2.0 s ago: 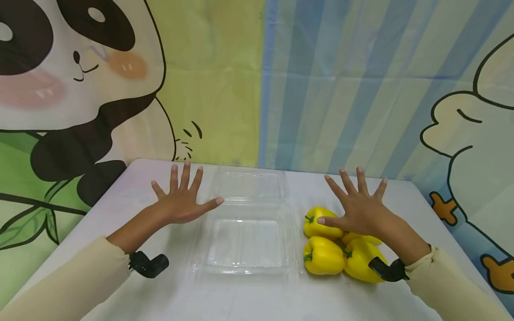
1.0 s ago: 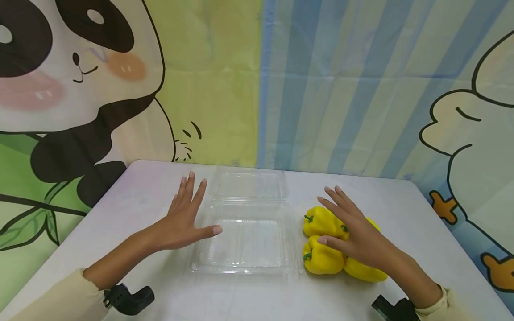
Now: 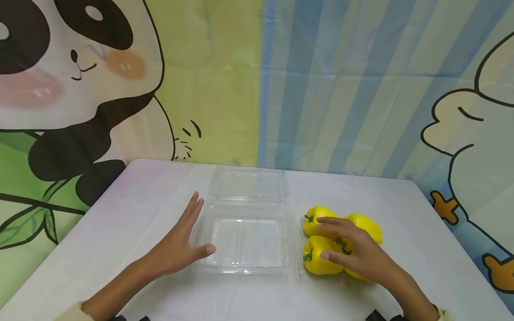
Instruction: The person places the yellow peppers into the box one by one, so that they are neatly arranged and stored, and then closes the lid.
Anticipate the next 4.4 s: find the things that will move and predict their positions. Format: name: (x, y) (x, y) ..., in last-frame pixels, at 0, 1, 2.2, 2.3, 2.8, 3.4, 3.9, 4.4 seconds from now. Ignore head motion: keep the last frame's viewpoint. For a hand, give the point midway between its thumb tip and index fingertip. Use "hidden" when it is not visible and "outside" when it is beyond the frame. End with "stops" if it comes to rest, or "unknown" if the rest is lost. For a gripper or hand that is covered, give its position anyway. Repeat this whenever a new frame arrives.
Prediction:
yellow bell pepper: (324, 255) (324, 255) (322, 255) (322, 255) (322, 255) (322, 252) (321, 247) (322, 238)
left hand: (206, 223) (213, 241) stops
right hand: (317, 243) (317, 252) (312, 257) (312, 257) (313, 255) (315, 252) (316, 245) (319, 240)

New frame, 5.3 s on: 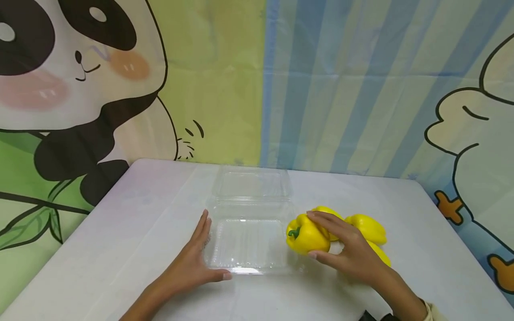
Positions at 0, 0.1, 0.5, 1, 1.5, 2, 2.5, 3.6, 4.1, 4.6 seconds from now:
yellow bell pepper: (308, 235) (306, 235) (299, 238) (290, 240) (283, 243) (282, 247) (281, 249) stops
right hand: (308, 236) (306, 237) (298, 239) (287, 240) (279, 245) (277, 249) stops

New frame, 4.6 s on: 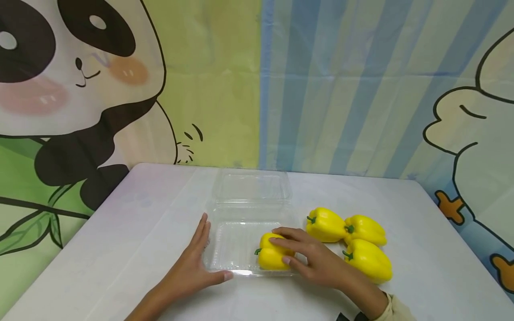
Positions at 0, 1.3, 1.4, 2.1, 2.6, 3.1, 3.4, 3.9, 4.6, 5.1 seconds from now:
right hand: (274, 251) (275, 251) (276, 249) (276, 246) (278, 244) (288, 235) (299, 226) (307, 219) (319, 211) (317, 217)

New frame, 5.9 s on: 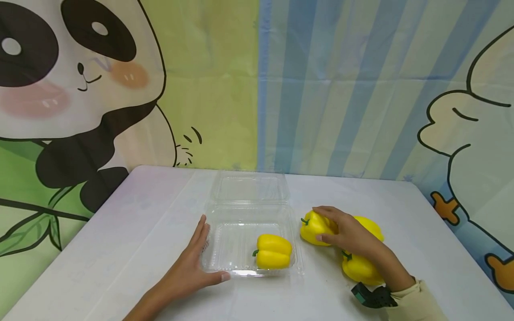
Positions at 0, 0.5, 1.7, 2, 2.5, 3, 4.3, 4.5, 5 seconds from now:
yellow bell pepper: (320, 228) (319, 229) (312, 212) (306, 211) (296, 209) (290, 207) (272, 208) (272, 209) (271, 216)
right hand: (313, 224) (313, 223) (312, 209) (306, 208) (295, 206) (289, 204) (271, 207) (270, 207) (268, 213)

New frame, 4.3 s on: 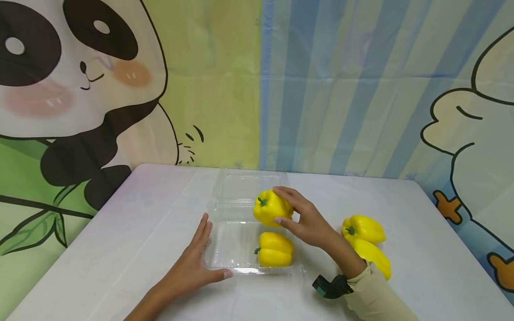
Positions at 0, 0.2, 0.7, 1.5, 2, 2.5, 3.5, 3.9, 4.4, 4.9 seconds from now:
yellow bell pepper: (274, 208) (273, 208) (272, 215) (272, 219) stops
right hand: (272, 206) (272, 206) (270, 212) (267, 216) stops

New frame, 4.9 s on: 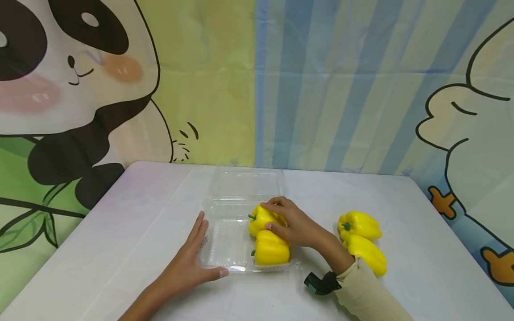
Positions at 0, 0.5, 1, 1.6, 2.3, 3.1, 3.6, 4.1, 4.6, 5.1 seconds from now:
right hand: (262, 217) (262, 217) (261, 217) (261, 216) (261, 213) (266, 218) (272, 228) (279, 228) (291, 228) (298, 229)

